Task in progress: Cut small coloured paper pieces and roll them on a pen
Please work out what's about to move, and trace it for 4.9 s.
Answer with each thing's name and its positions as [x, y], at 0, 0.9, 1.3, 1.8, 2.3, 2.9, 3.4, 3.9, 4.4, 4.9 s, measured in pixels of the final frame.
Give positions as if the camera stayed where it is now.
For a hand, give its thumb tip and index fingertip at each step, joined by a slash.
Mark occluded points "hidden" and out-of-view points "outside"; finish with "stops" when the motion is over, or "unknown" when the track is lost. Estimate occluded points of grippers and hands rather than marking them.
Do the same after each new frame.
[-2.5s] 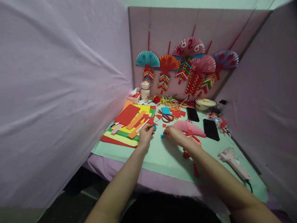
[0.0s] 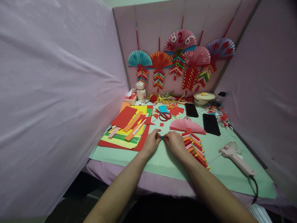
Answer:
red-handled scissors: [163, 116] [163, 116] [163, 116] [163, 116] [163, 116] [163, 116] [163, 116] [160, 115] [168, 127] [165, 146]
small blue paper squares (stack): [162, 138] [162, 138] [162, 138] [164, 133] [164, 132] [165, 133] [162, 133] [160, 133] [152, 126] [153, 127]
left hand: [159, 139]/[162, 131] [159, 139]/[162, 131] [159, 139]/[162, 131] [163, 137]/[162, 130] [164, 133]/[162, 134] [164, 133]/[164, 135] [163, 132]/[161, 135] [161, 132]/[159, 135] [153, 126]/[153, 128] [153, 128]/[151, 129]
right hand: [166, 137]/[164, 140] [164, 137]/[163, 137] [164, 138]/[164, 139] [164, 134]/[163, 136] [164, 134]/[164, 137] [166, 133]/[167, 137] [167, 120]/[168, 120] [160, 116]/[162, 114] [166, 132]/[165, 131] [159, 150]/[163, 150]

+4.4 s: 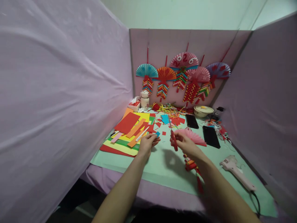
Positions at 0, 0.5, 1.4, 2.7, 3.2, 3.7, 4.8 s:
red-handled scissors: [173, 136] [170, 155] [168, 155] [173, 151] [177, 121] [171, 123] [170, 120]
small blue paper squares (stack): [158, 134] [159, 135] [159, 139] [158, 137] [160, 139] [160, 127] [171, 142]
left hand: [159, 134]/[158, 136] [158, 135]/[156, 137] [160, 140]/[156, 141] [159, 136]/[155, 138] [162, 138]/[159, 141] [161, 121]/[160, 122] [172, 142]/[169, 143]
right hand: [171, 141]/[170, 140] [165, 158]/[167, 159] [163, 155]/[166, 160] [169, 154]/[172, 159] [176, 125]/[179, 127] [173, 122]/[175, 120] [170, 138]/[170, 141]

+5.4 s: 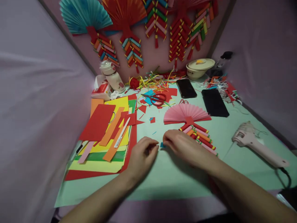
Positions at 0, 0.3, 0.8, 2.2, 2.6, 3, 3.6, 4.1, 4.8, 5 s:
white pen: [122, 133] [122, 133] [122, 133] [122, 133] [122, 133] [122, 133] [122, 133] [155, 110] [197, 153] [197, 158]
small blue paper squares (stack): [162, 146] [161, 145] [161, 143] [163, 146] [168, 155] [168, 143] [164, 138] [162, 134] stops
small blue paper square: hidden hidden hidden [158, 138] [159, 140] hidden hidden hidden [159, 143] [159, 145]
left hand: [158, 146]/[160, 145] [154, 151]/[160, 149] [154, 156]/[161, 148] [156, 151]/[158, 142] [159, 152]/[162, 140] [164, 162]/[161, 147] [168, 172]/[163, 161] [169, 172]/[164, 157] [169, 170]/[163, 149] [168, 169]/[161, 149]
right hand: [165, 141]/[166, 146] [163, 141]/[163, 145] [165, 139]/[162, 141] [166, 141]/[168, 146] [171, 148]/[170, 152] [172, 140]/[171, 144] [131, 126]/[132, 126] [148, 123]/[148, 125] [173, 157]/[176, 159] [171, 160]/[173, 162]

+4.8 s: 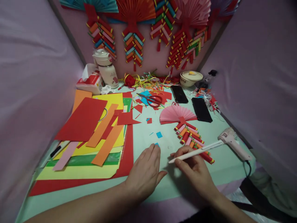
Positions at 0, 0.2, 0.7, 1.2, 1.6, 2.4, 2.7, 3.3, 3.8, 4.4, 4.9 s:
white pen: [196, 152] [196, 157] [205, 150] [181, 145] [181, 146] [179, 147] [178, 146] [183, 145] [181, 149] [181, 147] [180, 150]
left hand: [166, 170]/[159, 150] [165, 170]/[158, 150] [166, 172]/[157, 153] [169, 180]/[161, 153] [170, 181]/[160, 155] [170, 184]/[160, 156] [169, 183]/[160, 156] [169, 182]/[161, 156] [171, 185]/[161, 157] [171, 185]/[161, 157] [174, 190]/[162, 156]
right hand: [175, 157]/[177, 159] [173, 160]/[175, 162] [173, 145]/[176, 148] [162, 142]/[163, 145] [159, 142]/[159, 143] [159, 145]/[159, 146] [158, 144]/[158, 147] [161, 143]/[162, 145] [159, 146]/[160, 147] [161, 143]/[160, 144] [159, 147]/[163, 150]

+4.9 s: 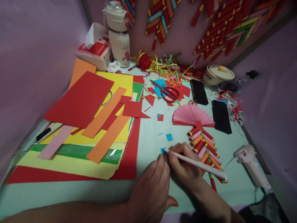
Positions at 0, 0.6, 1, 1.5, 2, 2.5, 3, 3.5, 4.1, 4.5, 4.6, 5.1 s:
left hand: [177, 203]/[169, 162] [175, 220]/[171, 168] [175, 220]/[171, 167] [175, 219]/[171, 167] [175, 219]/[170, 168] [174, 219]/[170, 168] [176, 217]/[169, 168] [176, 217]/[171, 167] [173, 212]/[169, 167] [173, 213]/[169, 168] [173, 214]/[168, 168] [174, 211]/[168, 167]

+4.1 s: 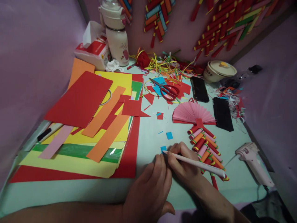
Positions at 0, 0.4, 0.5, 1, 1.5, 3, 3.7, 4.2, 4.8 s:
white pen: [194, 163] [195, 162] [195, 163] [195, 162] [196, 162] [176, 163] [185, 156] [172, 165] [179, 173]
small blue paper squares (stack): [169, 135] [169, 135] [169, 135] [169, 135] [169, 135] [165, 145] [170, 139] stops
small blue paper square: [163, 149] [163, 149] [164, 149] [163, 149] [163, 150] [158, 143] stops
left hand: [173, 210]/[168, 166] [174, 211]/[168, 166] [174, 211]/[168, 166] [174, 209]/[168, 165] [174, 208]/[168, 165] [174, 195]/[166, 155] [175, 190]/[166, 153] [163, 171]/[164, 157] [174, 190]/[168, 160]
right hand: [168, 153]/[173, 159] [168, 153]/[174, 158] [168, 153]/[175, 159] [169, 151]/[174, 157] [170, 151]/[176, 158] [170, 148]/[166, 141] [180, 142]/[179, 140] [168, 152]/[162, 149] [171, 155]/[164, 154]

